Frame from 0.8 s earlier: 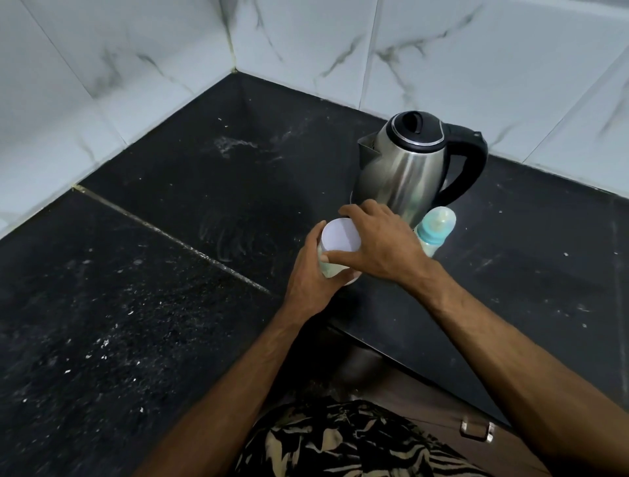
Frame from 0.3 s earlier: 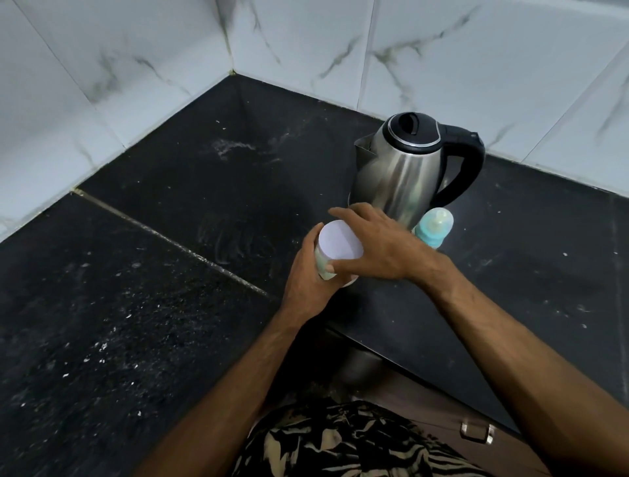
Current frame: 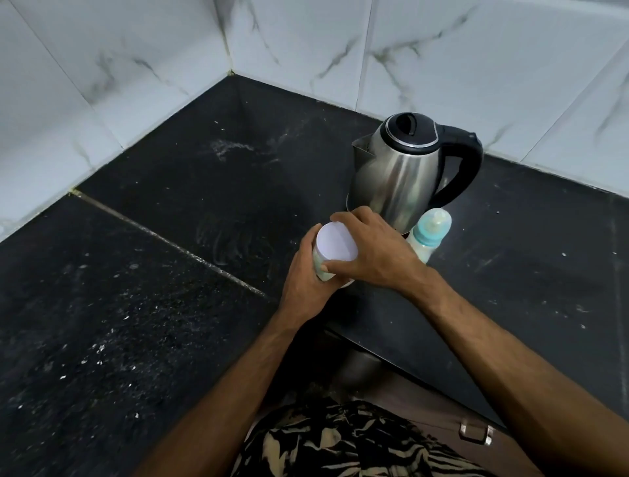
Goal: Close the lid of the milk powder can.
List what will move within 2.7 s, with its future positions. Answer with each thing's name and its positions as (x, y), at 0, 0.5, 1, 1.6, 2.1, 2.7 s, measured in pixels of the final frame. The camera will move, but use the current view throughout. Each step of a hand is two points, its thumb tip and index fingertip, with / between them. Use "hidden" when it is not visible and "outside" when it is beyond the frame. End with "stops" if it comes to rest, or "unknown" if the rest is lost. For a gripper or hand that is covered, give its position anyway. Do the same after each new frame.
right hand: (326, 264)/(331, 210) (329, 271)/(324, 207) (335, 274)/(326, 213) (328, 269)/(337, 204) (324, 265)/(341, 206) (323, 266)/(342, 211)

